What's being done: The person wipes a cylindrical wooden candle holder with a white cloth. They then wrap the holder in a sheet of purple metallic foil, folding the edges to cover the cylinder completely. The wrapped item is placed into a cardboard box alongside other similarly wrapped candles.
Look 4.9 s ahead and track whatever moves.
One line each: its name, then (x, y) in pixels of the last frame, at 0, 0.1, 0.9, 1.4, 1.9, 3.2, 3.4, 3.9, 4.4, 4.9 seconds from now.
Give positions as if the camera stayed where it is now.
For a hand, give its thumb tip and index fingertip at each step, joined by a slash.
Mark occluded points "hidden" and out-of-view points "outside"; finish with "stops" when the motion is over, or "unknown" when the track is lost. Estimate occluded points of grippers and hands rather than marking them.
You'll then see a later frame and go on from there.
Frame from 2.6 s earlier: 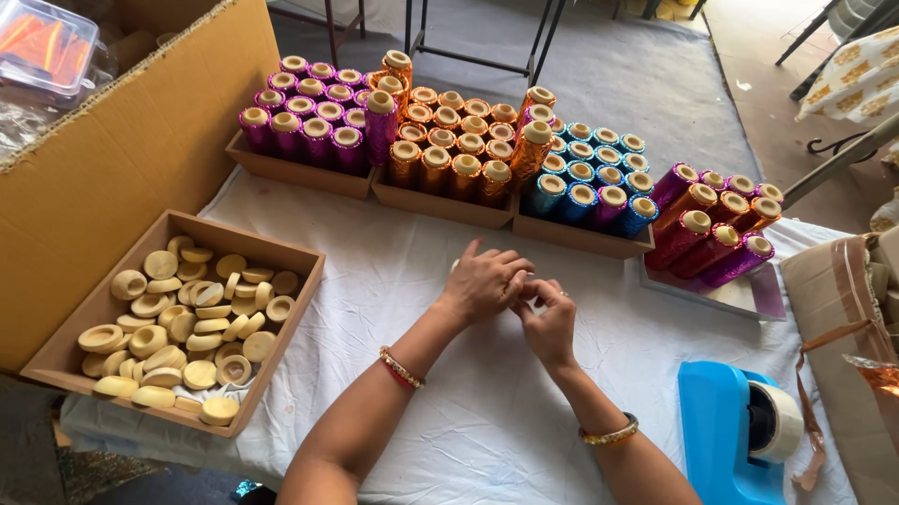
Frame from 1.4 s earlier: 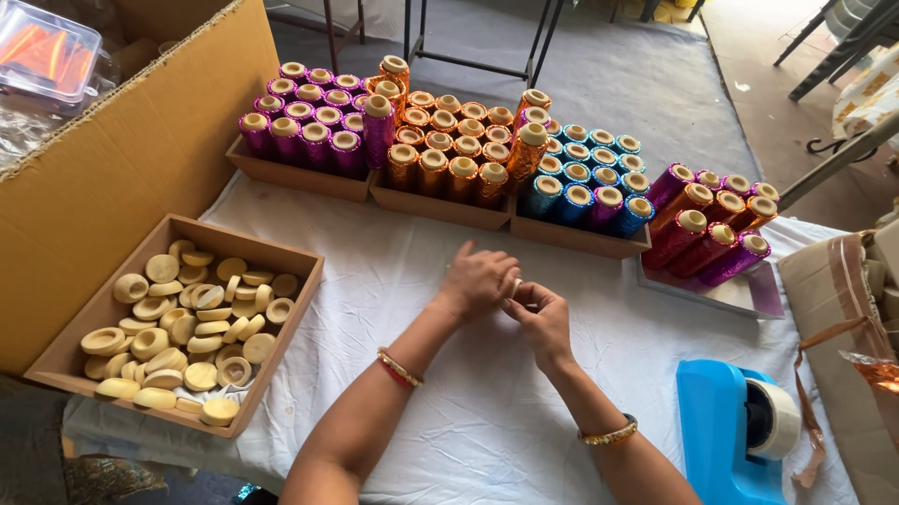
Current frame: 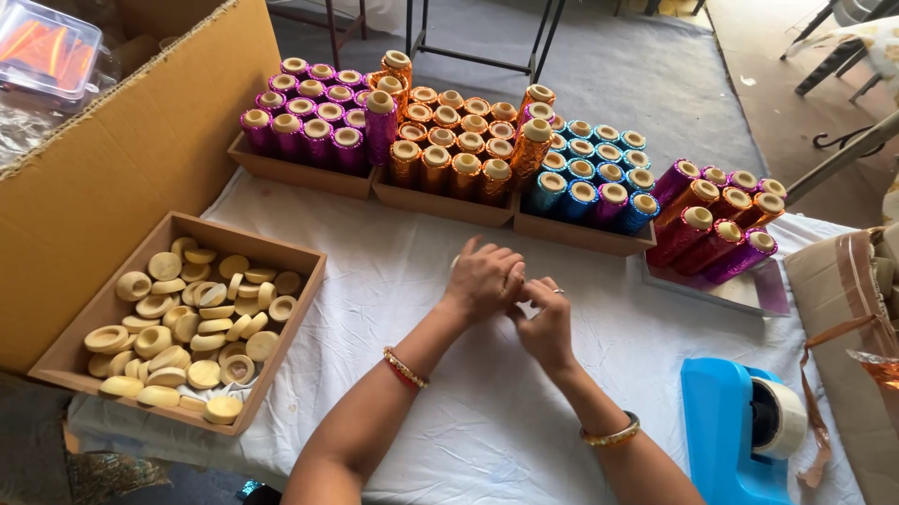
left hand: (521, 265)/(514, 271) (522, 265)/(513, 274) (508, 258)/(503, 272) (521, 266)/(513, 274) (488, 248)/(484, 255) (478, 243)/(474, 254) (507, 262)/(501, 263) (479, 241)/(481, 256) (503, 253)/(498, 264) (520, 267)/(510, 278)

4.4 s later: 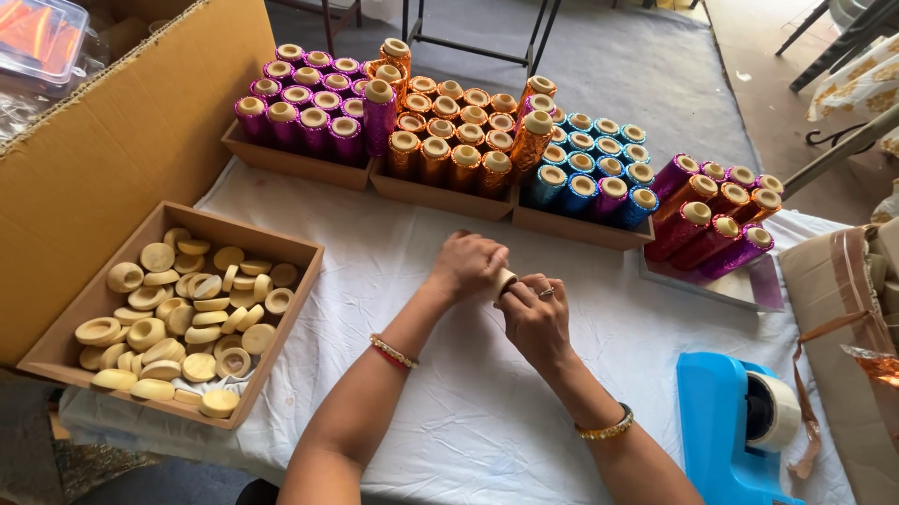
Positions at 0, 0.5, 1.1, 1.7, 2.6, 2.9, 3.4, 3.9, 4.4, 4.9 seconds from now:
plain wooden cylinder candle holder: (492, 275) (489, 275) (498, 277) (529, 284) (529, 273) (530, 284) (518, 284) (510, 286) (539, 269) (512, 285)
small white cloth: hidden hidden (484, 257) (501, 309) (511, 233) (524, 260) (492, 260) (489, 256) (511, 248) (491, 262)
left hand: (503, 251)/(498, 262) (519, 265)/(510, 276) (479, 233)/(495, 255) (509, 252)/(511, 282) (497, 228)/(500, 225) (533, 262)/(531, 243) (489, 233)/(494, 234) (488, 230)/(492, 231) (515, 253)/(517, 227) (487, 237)/(489, 226)
right hand: (498, 296)/(502, 302) (499, 304)/(503, 301) (500, 299)/(513, 298) (500, 298)/(545, 269) (509, 286)/(530, 256) (513, 287)/(531, 258) (500, 291)/(517, 264) (494, 297)/(509, 261) (550, 268)/(527, 254) (504, 298)/(504, 268)

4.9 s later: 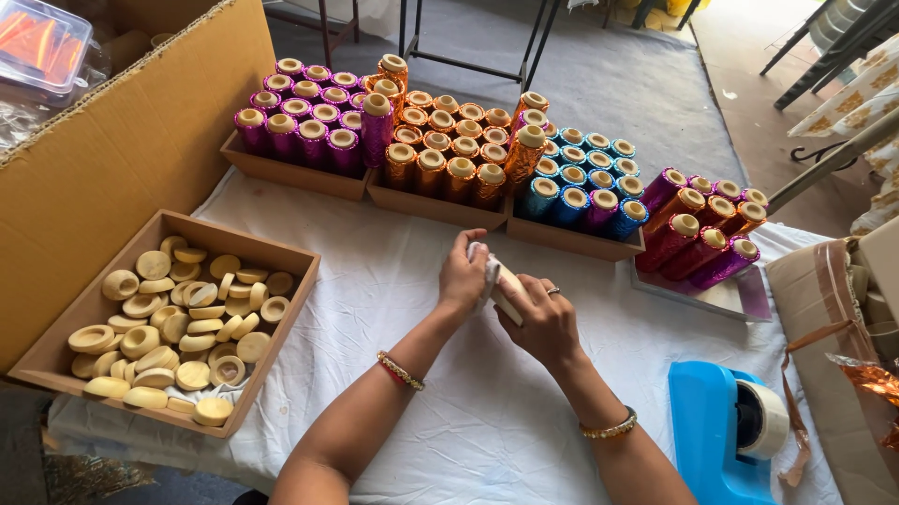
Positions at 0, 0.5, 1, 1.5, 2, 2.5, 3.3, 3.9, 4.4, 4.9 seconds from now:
plain wooden cylinder candle holder: (507, 292) (530, 285) (526, 281) (529, 274) (541, 276) (513, 294) (534, 276) (533, 275) (536, 285) (511, 273)
small white cloth: (486, 269) (505, 278) (500, 275) (500, 279) (514, 271) (491, 277) (500, 274) (477, 250) (514, 257) (500, 257)
left hand: (481, 244)/(483, 234) (505, 249)/(510, 248) (494, 244)/(498, 233) (498, 245)/(500, 230) (513, 259)/(524, 233) (488, 243)/(481, 227) (508, 249)/(507, 231) (461, 234)/(453, 216) (532, 272)/(539, 262) (496, 255)/(507, 241)
right hand: (499, 305)/(499, 275) (537, 280)/(523, 266) (507, 296)/(520, 260) (514, 286)/(526, 257) (552, 271)/(538, 258) (501, 303)/(512, 270) (521, 284)/(529, 260) (521, 283)/(569, 234) (540, 273)/(541, 277) (513, 292)/(527, 288)

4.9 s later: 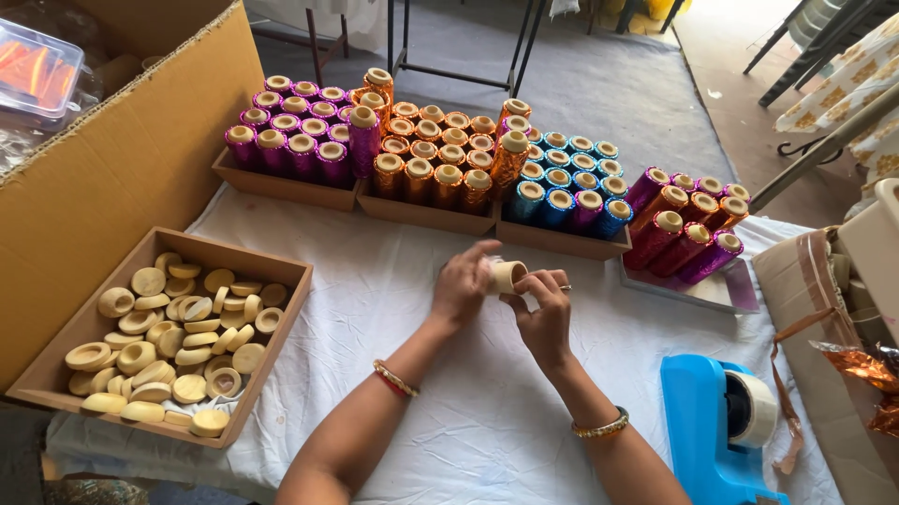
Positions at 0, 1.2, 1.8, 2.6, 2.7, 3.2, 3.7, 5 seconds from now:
plain wooden cylinder candle holder: (500, 278) (492, 280) (482, 280) (487, 284) stops
small white cloth: (489, 262) (482, 263) (475, 263) (508, 274) (507, 282) (501, 271) (481, 267) hidden
left hand: (484, 261)/(495, 246) (479, 256)/(474, 260) (471, 254)/(468, 265) (501, 269)/(503, 274) (502, 269)/(501, 280) (494, 266)/(496, 270) (476, 257)/(473, 259) (490, 266)/(485, 270)
right hand: (503, 296)/(517, 291) (506, 292)/(510, 286) (497, 299)/(505, 289) (495, 306)/(503, 300) (491, 307)/(493, 306) (491, 306)/(500, 298) (500, 302)/(503, 295) (500, 305)/(507, 301)

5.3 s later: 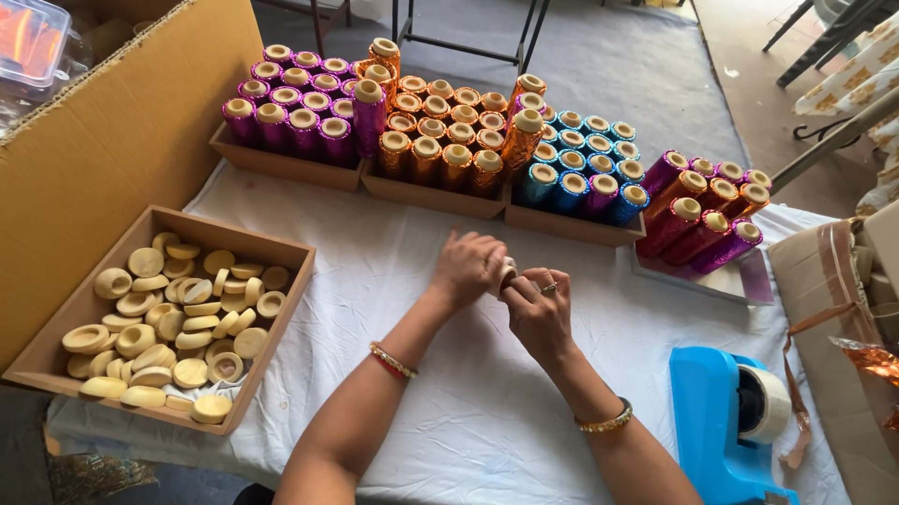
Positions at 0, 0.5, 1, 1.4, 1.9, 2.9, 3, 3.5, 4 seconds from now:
small white cloth: (507, 262) (515, 269) (496, 261) (483, 255) (511, 270) hidden hidden hidden (471, 247)
left hand: (500, 250)/(499, 255) (507, 261)/(507, 268) (498, 253)/(493, 256) (476, 243)/(475, 252) (507, 256)/(505, 265) (480, 244)/(475, 250) (502, 252)/(500, 255) (468, 240)/(467, 250) (466, 230)/(474, 248)

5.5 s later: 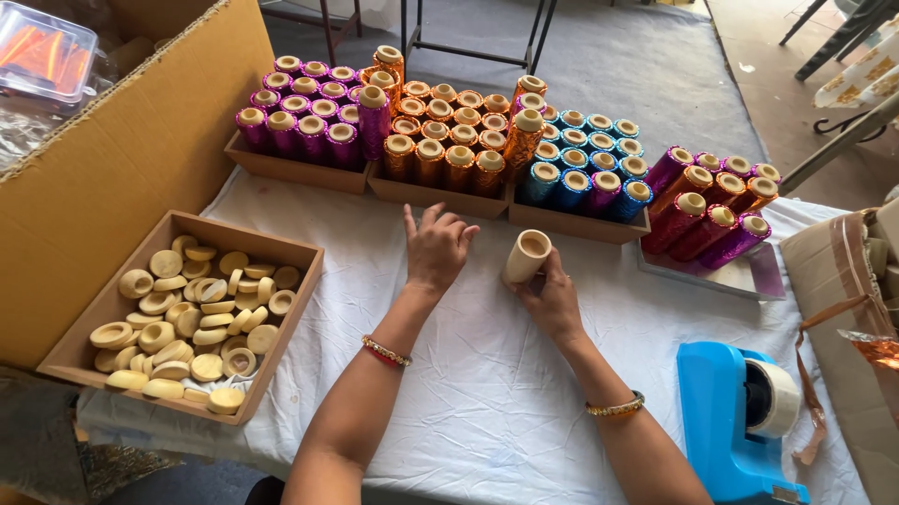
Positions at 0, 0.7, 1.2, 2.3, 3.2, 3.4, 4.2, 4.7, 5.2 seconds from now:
left hand: (477, 228)/(465, 233) (210, 339)/(229, 325) (16, 285)/(35, 298) (531, 354)/(572, 302) (500, 351)/(537, 296) (497, 350)/(532, 294) (468, 347)/(497, 294) stops
right hand: (513, 282)/(534, 248) (513, 285)/(533, 252) (548, 280)/(565, 218) outside outside outside outside outside outside

